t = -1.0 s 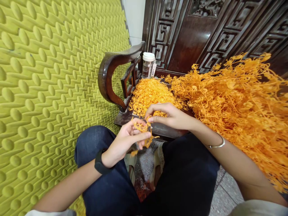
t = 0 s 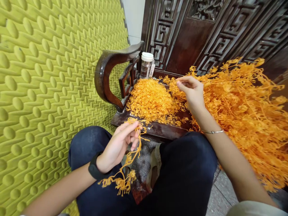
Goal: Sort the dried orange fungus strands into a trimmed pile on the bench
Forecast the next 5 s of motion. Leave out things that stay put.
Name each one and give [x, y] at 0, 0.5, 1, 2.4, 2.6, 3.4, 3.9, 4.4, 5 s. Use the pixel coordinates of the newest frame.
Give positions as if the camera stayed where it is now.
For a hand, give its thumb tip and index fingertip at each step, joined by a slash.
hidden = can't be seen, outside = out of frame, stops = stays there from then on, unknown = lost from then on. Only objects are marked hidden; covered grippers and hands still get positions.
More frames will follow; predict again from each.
branching orange dried sprig: [128, 159] [139, 145] [142, 135] [142, 122] [140, 123] [148, 143] [145, 144] [141, 136] [154, 135]
left hand: [139, 123]/[138, 131] [139, 130]/[143, 125] [140, 135]/[147, 119] [140, 124]/[143, 121] [140, 125]/[142, 125] [150, 138]/[151, 142] [149, 132]/[148, 134] [142, 119]/[142, 123] [143, 135]/[147, 121]
right hand: [178, 82]/[179, 82] [167, 87]/[168, 82] [154, 119]/[142, 106] [163, 92]/[169, 75] [167, 90]/[174, 73] [145, 129]/[146, 132] [144, 129]/[149, 129] [143, 113]/[148, 116] [181, 78]/[181, 82]

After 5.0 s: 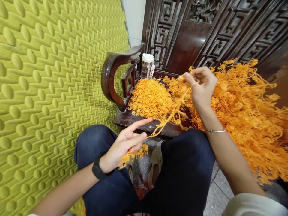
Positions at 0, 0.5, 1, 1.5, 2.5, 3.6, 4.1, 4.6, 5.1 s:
branching orange dried sprig: [158, 130] [142, 137] [137, 137] [136, 136] [152, 132] [143, 147] [151, 135] [152, 98] [154, 113]
left hand: [147, 130]/[150, 117] [133, 119]/[146, 124] [126, 116]/[122, 136] [135, 126]/[139, 114] [153, 149]/[142, 156] [149, 115]/[134, 127] [150, 98]/[139, 113] [158, 81]/[149, 83] [173, 66]/[160, 76]
right hand: [182, 77]/[182, 81] [171, 85]/[172, 84] [166, 89]/[157, 94] [164, 138]/[152, 136] [166, 132]/[142, 130] [150, 105]/[151, 104] [143, 109]/[145, 107] [162, 68]/[167, 74] [178, 46]/[181, 61]

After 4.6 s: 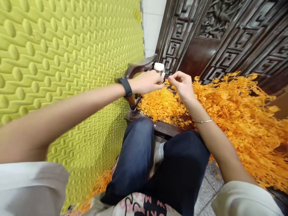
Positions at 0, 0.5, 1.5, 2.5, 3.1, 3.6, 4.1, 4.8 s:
branching orange dried sprig: [158, 99] [158, 110] [163, 126] [147, 117] [138, 116] [130, 119] [136, 126] [141, 125]
left hand: [163, 86]/[155, 88] [174, 77]/[163, 83] [159, 127]/[156, 127] [158, 108]/[151, 112] [152, 98]/[148, 100] [154, 100]/[156, 101] [156, 100]/[159, 97] [159, 98]/[161, 93]
right hand: [167, 77]/[171, 82] [178, 64]/[181, 73] [163, 93]/[162, 91] [164, 88]/[160, 89] [157, 102]/[157, 98] [161, 95]/[165, 95] [164, 91]/[167, 92] [168, 89]/[170, 89]

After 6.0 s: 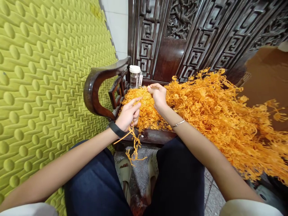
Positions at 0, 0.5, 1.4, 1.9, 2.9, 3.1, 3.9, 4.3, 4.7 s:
branching orange dried sprig: [134, 141] [136, 140] [122, 160] [121, 161] [132, 150] [131, 149] [116, 173] [116, 170] [113, 165]
left hand: [142, 103]/[143, 98] [142, 102]/[142, 96] [132, 115]/[137, 112] [132, 114]/[137, 110] [133, 106]/[138, 99] [132, 105]/[137, 97] [124, 120]/[132, 113] [122, 117]/[130, 111] [119, 114]/[125, 107]
right hand: [147, 88]/[150, 88] [146, 86]/[147, 86] [144, 100]/[142, 101] [138, 105]/[141, 107] [140, 90]/[141, 93] [139, 89]/[139, 93] [157, 88]/[158, 88] [148, 96]/[148, 92] [133, 118]/[132, 114]

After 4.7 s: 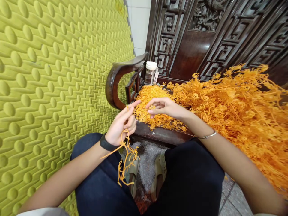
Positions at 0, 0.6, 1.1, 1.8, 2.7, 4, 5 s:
branching orange dried sprig: [127, 155] [129, 142] [135, 142] [143, 134] [134, 146] [138, 154] [139, 144]
left hand: [135, 108]/[141, 102] [147, 116]/[145, 122] [149, 114]/[149, 116] [148, 103]/[152, 103] [146, 117]/[152, 115] [143, 122]/[149, 115] [142, 115]/[148, 118]
right hand: [149, 113]/[147, 109] [147, 118]/[149, 112] [151, 103]/[158, 102] [158, 85]/[162, 88] [166, 94]/[166, 90] [187, 80]/[187, 85] [150, 113]/[147, 121]

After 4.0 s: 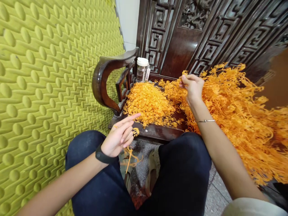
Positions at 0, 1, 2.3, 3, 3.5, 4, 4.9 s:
branching orange dried sprig: [131, 153] [131, 142] [132, 141] [130, 140] [129, 140] [126, 135] [140, 119]
left hand: [136, 120]/[141, 112] [134, 113]/[140, 116] [129, 114]/[132, 117] [123, 110]/[140, 114] [122, 109]/[140, 108] [115, 105]/[128, 99] [107, 104]/[117, 105]
right hand: [178, 78]/[178, 82] [142, 110]/[139, 119] [146, 94]/[151, 96] [173, 80]/[176, 81] [166, 86]/[172, 81] [145, 116]/[143, 116] [144, 105]/[147, 108]

